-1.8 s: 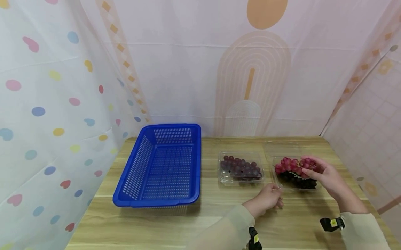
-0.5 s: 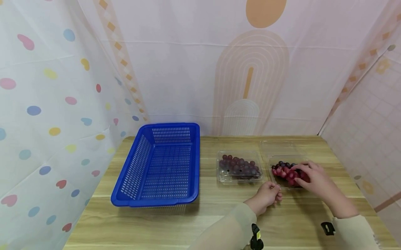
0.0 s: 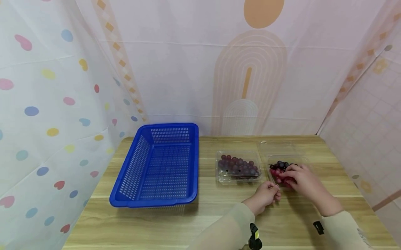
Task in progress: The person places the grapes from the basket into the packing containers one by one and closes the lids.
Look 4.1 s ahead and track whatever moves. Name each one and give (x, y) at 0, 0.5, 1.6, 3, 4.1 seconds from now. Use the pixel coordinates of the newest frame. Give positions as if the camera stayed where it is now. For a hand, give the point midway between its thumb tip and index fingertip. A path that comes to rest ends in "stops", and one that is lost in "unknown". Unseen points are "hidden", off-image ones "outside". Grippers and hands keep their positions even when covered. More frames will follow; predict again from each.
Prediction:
right hand: (273, 178) (275, 177) (285, 177) (275, 178) (293, 176)

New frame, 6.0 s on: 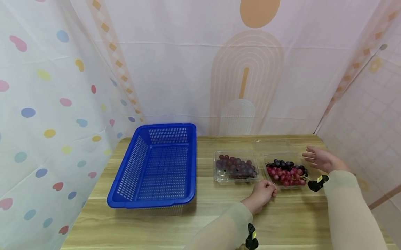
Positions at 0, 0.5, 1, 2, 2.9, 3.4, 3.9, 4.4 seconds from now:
right hand: (296, 147) (295, 144) (296, 135) (311, 143) (308, 171) (309, 176) (305, 186) (303, 187)

